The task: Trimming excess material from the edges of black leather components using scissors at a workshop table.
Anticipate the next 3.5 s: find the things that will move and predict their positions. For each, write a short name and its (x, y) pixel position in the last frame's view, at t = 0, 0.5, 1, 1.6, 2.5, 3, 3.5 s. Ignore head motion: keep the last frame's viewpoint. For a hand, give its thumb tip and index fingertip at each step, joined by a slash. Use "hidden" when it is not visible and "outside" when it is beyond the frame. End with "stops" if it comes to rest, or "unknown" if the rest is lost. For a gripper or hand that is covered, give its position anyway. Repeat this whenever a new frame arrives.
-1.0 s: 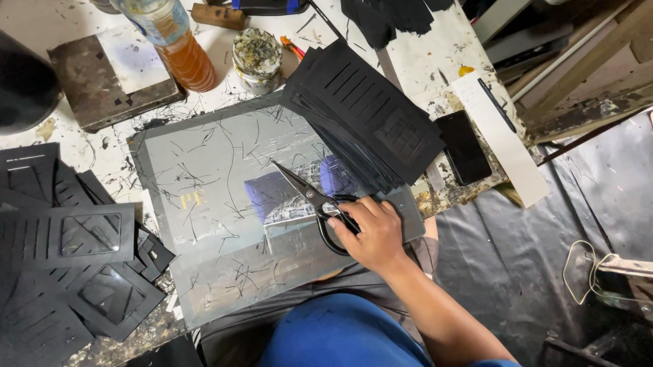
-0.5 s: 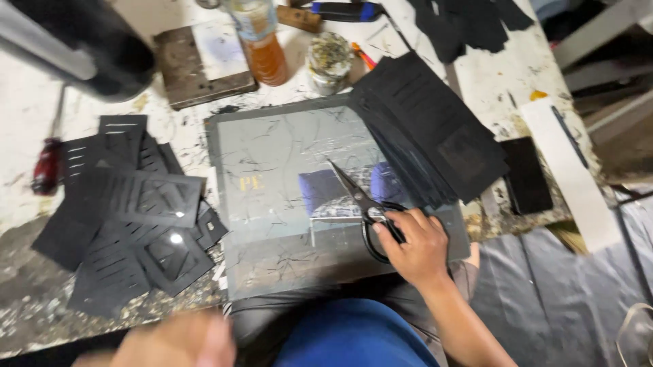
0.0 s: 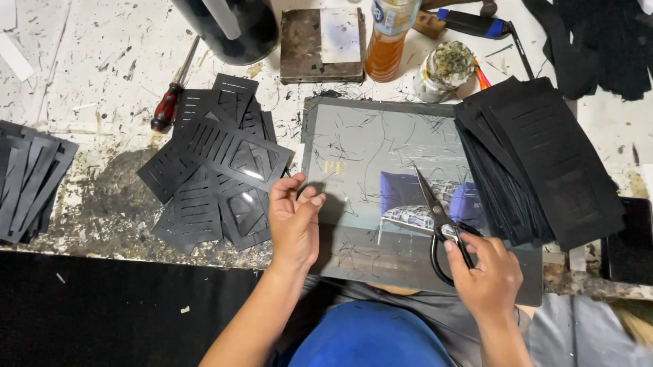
black leather panel with card slots and clear window: (239, 155) (239, 155) (242, 158) (237, 163) (534, 179) (551, 137) (548, 137)
left hand: (318, 200)/(293, 184) (356, 251)/(361, 229) (275, 180)/(250, 143) (283, 184)/(246, 157) (401, 234)/(402, 207) (353, 233)/(343, 211) (352, 231)/(342, 214)
right hand: (450, 245)/(462, 237) (462, 249)/(475, 239) (459, 242)/(469, 238) (453, 247)/(462, 238) (569, 224)/(560, 192) (518, 174)/(582, 105) (521, 188)/(590, 117)

